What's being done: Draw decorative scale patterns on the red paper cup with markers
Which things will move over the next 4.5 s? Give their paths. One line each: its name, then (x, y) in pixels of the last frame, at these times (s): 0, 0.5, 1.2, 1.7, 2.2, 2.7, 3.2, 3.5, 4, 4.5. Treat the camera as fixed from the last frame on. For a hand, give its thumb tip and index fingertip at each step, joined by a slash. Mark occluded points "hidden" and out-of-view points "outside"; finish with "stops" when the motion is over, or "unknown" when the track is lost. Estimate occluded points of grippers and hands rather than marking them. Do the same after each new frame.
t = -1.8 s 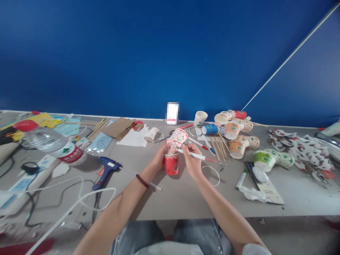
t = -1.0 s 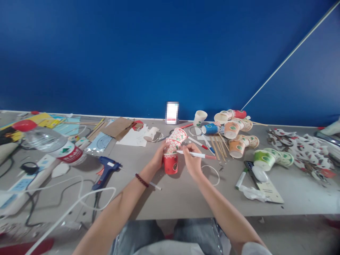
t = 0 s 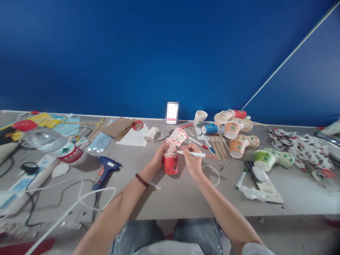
white marker with red cap: (196, 154) (197, 154) (198, 155) (198, 155) (196, 156) (204, 150) (176, 117) (185, 110) (200, 143) (191, 153)
left hand: (171, 143)/(172, 142) (171, 143)/(173, 142) (168, 140)/(172, 142) (171, 141)/(170, 139) (172, 142)/(168, 137) (169, 140)/(169, 139) (167, 140)/(168, 139) (168, 140)/(169, 140) (167, 139)/(167, 139) (167, 139)/(164, 136)
right hand: (184, 147)/(187, 154) (185, 145)/(187, 152) (186, 145)/(187, 152) (186, 144)/(186, 151) (183, 146)/(183, 152) (194, 137)/(191, 138) (176, 128)/(171, 119) (183, 110)/(181, 104) (191, 136)/(187, 134) (180, 150)/(178, 148)

